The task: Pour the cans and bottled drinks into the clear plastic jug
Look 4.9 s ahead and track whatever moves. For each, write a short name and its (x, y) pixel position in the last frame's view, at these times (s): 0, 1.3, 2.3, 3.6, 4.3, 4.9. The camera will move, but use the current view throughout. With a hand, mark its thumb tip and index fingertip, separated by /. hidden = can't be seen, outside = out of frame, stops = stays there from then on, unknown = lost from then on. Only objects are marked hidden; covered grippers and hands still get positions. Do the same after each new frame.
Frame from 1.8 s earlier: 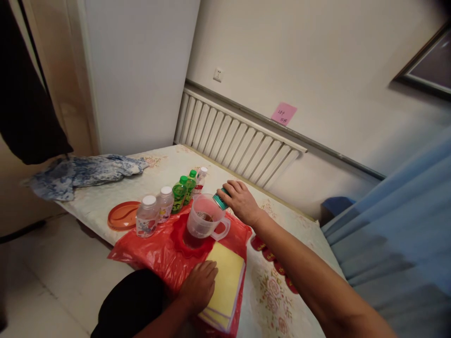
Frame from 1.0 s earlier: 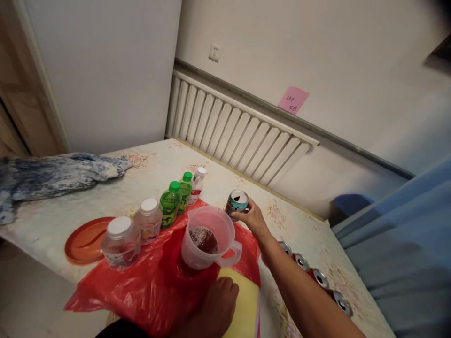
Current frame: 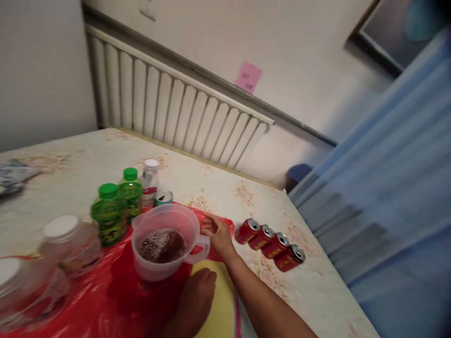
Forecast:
red can with black top: (289, 258) hidden (210, 213) (200, 210) (198, 213) (188, 204)
left hand: (207, 285)/(214, 287) (214, 277)/(217, 277) (208, 290)/(214, 289) stops

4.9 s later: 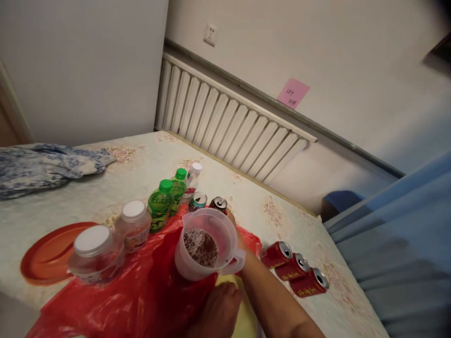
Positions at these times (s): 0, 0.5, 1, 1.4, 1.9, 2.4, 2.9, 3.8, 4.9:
red can with black top: (224, 209) (216, 203) stops
red can with yellow lettering: (309, 284) (309, 284) (308, 280) (309, 288) (291, 263) (244, 223) (241, 223) stops
left hand: (230, 307)/(238, 307) (235, 299)/(240, 305) (238, 295)/(240, 301) (238, 295)/(240, 300) (235, 300)/(239, 304) (232, 307)/(238, 308) stops

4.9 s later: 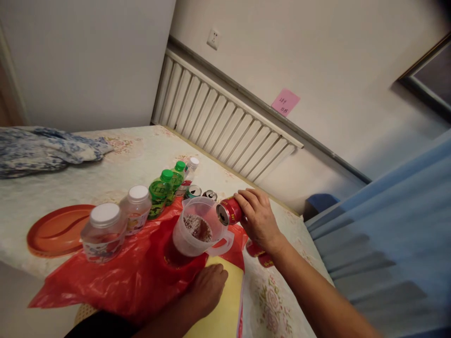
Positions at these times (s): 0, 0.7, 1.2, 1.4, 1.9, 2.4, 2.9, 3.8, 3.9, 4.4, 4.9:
red can with yellow lettering: (266, 259) (266, 259) (266, 259) (266, 259) (272, 255) (274, 265) (262, 233) (236, 211) (235, 211) (232, 210) (231, 211)
right hand: (240, 211)/(233, 195) (217, 217)/(222, 210) unknown

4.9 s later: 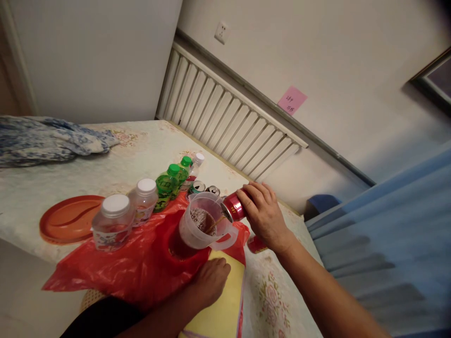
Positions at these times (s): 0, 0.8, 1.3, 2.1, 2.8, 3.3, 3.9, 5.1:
red can with yellow lettering: (235, 207) (250, 206) (243, 211) (235, 217) stops
red can with yellow lettering: (256, 243) (256, 243) (256, 243) (260, 241) (259, 241) (248, 207) (238, 206) (236, 208)
right hand: (246, 203)/(236, 192) (244, 216)/(250, 200) unknown

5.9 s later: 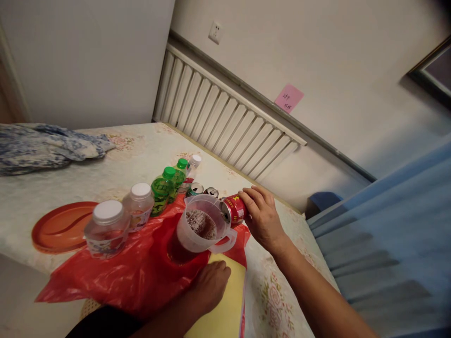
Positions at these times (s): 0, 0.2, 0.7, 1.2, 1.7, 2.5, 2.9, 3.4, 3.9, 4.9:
red can with yellow lettering: (235, 209) (234, 209) (261, 217) (244, 232) stops
left hand: (221, 279)/(226, 281) (222, 280)/(226, 281) (221, 278)/(226, 282) (223, 277)/(225, 281) (222, 279)/(225, 281) (227, 292)/(229, 282) (226, 293)/(228, 284) (227, 294)/(229, 285) (226, 295)/(228, 288) (240, 293)/(239, 294)
right hand: (244, 206)/(238, 192) (244, 211)/(238, 193) (253, 226)/(260, 215) (238, 237)/(244, 232) (264, 301)/(260, 306) (268, 336)/outside outside outside outside (278, 335)/outside

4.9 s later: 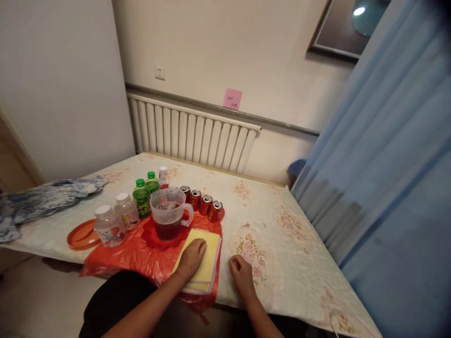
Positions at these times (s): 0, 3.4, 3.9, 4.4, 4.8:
left hand: (204, 244)/(206, 247) (204, 239)/(205, 252) (204, 239)/(205, 252) (206, 250)/(204, 259) (197, 261)/(196, 267)

